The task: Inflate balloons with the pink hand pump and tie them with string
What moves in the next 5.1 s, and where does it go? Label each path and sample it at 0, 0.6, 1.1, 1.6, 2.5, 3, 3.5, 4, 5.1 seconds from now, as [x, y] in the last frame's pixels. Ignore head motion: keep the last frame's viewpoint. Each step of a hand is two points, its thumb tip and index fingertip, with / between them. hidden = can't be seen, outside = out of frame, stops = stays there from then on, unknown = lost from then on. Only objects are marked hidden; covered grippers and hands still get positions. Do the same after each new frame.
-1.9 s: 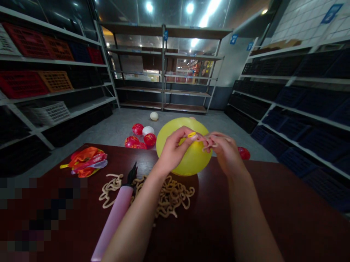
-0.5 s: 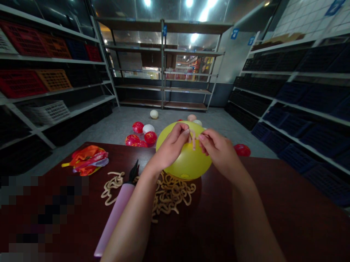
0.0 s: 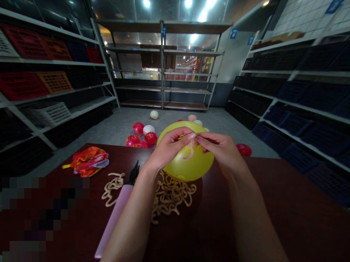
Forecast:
yellow balloon: [185, 151] [185, 152] [198, 153] [199, 155] [202, 155] [205, 155] [201, 158] [200, 160] [201, 105]
short beige string: [192, 145] [195, 139] [194, 139] [200, 147] [192, 138] [193, 136] [197, 137] [193, 136] [215, 141]
left hand: [196, 134]/[193, 142] [198, 130]/[194, 134] [195, 131]/[199, 132] [203, 150]/[207, 142] [195, 126]/[188, 135] [205, 132]/[201, 135] [204, 131]/[202, 133] [199, 129]/[190, 127] [212, 140]/[215, 136]
right hand: [196, 138]/[193, 137] [191, 146]/[188, 147] [196, 139]/[194, 138] [200, 144]/[198, 145] [194, 143]/[193, 143] [202, 140]/[198, 144] [193, 143]/[191, 141] [198, 139]/[196, 139] [218, 136]/[213, 142]

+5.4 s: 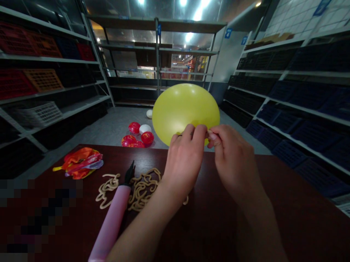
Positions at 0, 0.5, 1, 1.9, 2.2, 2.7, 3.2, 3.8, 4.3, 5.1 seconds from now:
yellow balloon: [186, 116] [190, 97] [204, 99] [184, 114] [189, 111] [188, 114] [197, 100] [187, 110] [205, 95] [186, 108]
short beige string: [209, 139] [198, 134] [195, 129] [172, 132] [178, 132] [181, 131] [186, 135] [174, 134] stops
left hand: [203, 137]/[204, 137] [196, 130]/[197, 132] [198, 129]/[197, 121] [168, 117]/[167, 125] [175, 120]/[173, 127] [176, 122]/[180, 123] [189, 133]/[188, 129] [169, 119]/[165, 130] [166, 114]/[167, 126] [165, 117]/[162, 124]
right hand: [212, 134]/[205, 138] [206, 136]/[198, 135] [204, 132]/[200, 133] [176, 138]/[174, 147] [182, 134]/[179, 141] [186, 133]/[184, 139] [191, 131]/[190, 137] [179, 140]/[179, 147] [182, 144]/[182, 149] [181, 144]/[180, 152]

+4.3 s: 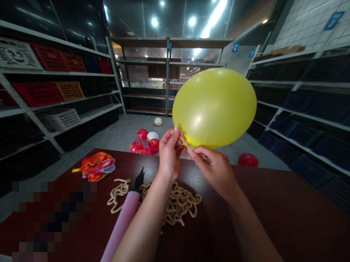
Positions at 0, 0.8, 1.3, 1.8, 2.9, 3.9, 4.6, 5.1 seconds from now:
yellow balloon: [214, 108] [197, 120] [195, 118] [173, 103] [149, 134] stops
short beige string: [185, 143] [185, 144] [188, 142] [175, 124] hidden hidden hidden hidden
pink hand pump: [124, 218] [124, 218] [124, 218] [124, 218] [100, 252] [92, 245] [146, 216] [196, 193]
red birthday balloon with white print: hidden hidden hidden hidden hidden hidden [125, 164] [169, 166]
left hand: [179, 126]/[179, 137] [178, 129]/[175, 135] [178, 127]/[175, 133] [189, 132]/[182, 123] [137, 214]/[130, 193] [100, 177]/[99, 171] [127, 161]/[129, 165] [168, 161]/[171, 157]
right hand: [192, 154]/[192, 159] [191, 154]/[190, 162] [196, 149]/[195, 159] [224, 142]/[219, 151] [142, 207]/[145, 209] [134, 203]/[131, 197] [166, 183]/[160, 178] [196, 178]/[183, 175]

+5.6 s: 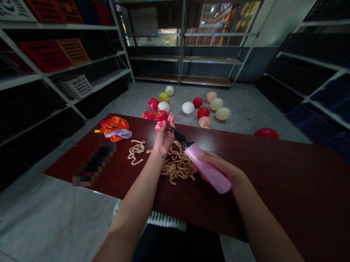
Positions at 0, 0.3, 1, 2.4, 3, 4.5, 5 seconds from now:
pink hand pump: [203, 164] [202, 165] [199, 165] [194, 168] [187, 170] [250, 194] [221, 186]
red birthday balloon with white print: [160, 127] [160, 126] [171, 126] [167, 127] [162, 129] [168, 134] [145, 142]
left hand: [166, 121]/[170, 114] [168, 121]/[172, 114] [174, 123]/[181, 119] [175, 122]/[183, 122] [176, 118]/[175, 133] [203, 132]/[206, 153] [175, 134]/[178, 150]
right hand: [196, 157]/[190, 154] [195, 157]/[190, 155] [194, 155]/[189, 152] [188, 160]/[187, 156] [183, 166]/[184, 159] [214, 165]/[222, 155] [206, 166]/[211, 157]

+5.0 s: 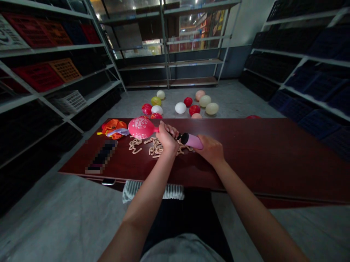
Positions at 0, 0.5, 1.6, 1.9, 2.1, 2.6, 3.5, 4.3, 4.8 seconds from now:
pink hand pump: [192, 141] [190, 143] [193, 141] [189, 143] [188, 144] [201, 138] [187, 142] [196, 139] [195, 136]
red birthday balloon with white print: [141, 128] [104, 130] [139, 125] [111, 134] [98, 129] [127, 103] [126, 109] [136, 83] [157, 98]
left hand: [162, 120]/[167, 131] [114, 118]/[133, 131] [158, 120]/[164, 131] [132, 122]/[136, 133] [122, 118]/[129, 132] [150, 97]/[165, 117] [145, 111]/[149, 128] [156, 98]/[165, 112] [176, 106]/[176, 122]

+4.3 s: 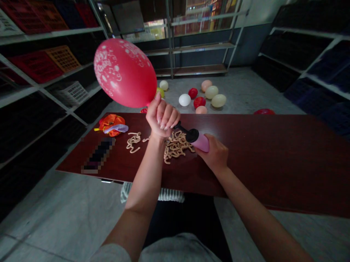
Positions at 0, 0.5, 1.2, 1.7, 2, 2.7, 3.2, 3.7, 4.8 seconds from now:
pink hand pump: [200, 141] [199, 137] [186, 146] [201, 142] [204, 143] [192, 146] [189, 148] [198, 144] [183, 149]
red birthday balloon with white print: [125, 74] [153, 92] [69, 102] [98, 96] [145, 112] [98, 122] [53, 125] [128, 114] [62, 129]
left hand: [152, 92]/[162, 110] [177, 101]/[177, 122] [108, 96]/[118, 125] [143, 95]/[150, 124] [176, 113]/[178, 135] [136, 119]/[142, 143] [99, 116]/[116, 145] [162, 116]/[166, 139] [106, 120]/[115, 144]
right hand: [195, 145]/[202, 136] [195, 143]/[203, 134] [192, 147]/[196, 140] [196, 144]/[205, 136] [197, 146]/[208, 138] [192, 148]/[200, 140] [192, 149]/[199, 141] [195, 148]/[202, 138] [189, 150]/[194, 140]

